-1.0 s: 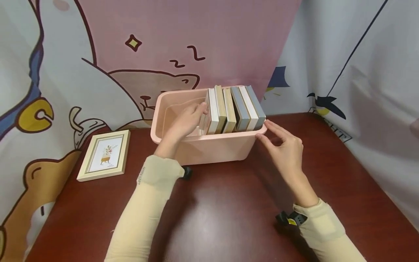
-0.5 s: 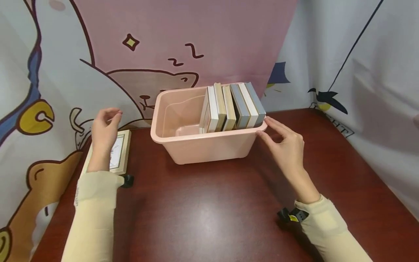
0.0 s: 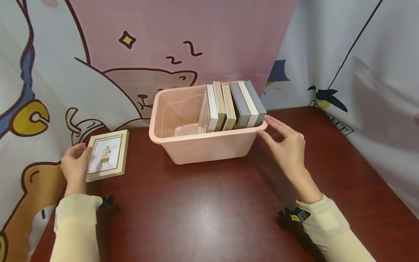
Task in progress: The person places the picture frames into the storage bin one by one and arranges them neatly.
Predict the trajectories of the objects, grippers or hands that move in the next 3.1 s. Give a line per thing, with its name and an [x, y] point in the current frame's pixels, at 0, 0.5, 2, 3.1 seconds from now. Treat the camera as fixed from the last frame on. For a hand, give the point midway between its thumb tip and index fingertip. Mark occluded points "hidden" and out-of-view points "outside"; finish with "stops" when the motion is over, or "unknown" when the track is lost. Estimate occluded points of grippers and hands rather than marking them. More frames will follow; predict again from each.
cream picture frame with plant print: [105, 156] [105, 156] [101, 111] [200, 102]
left hand: [90, 145] [88, 163] [93, 125] [179, 96]

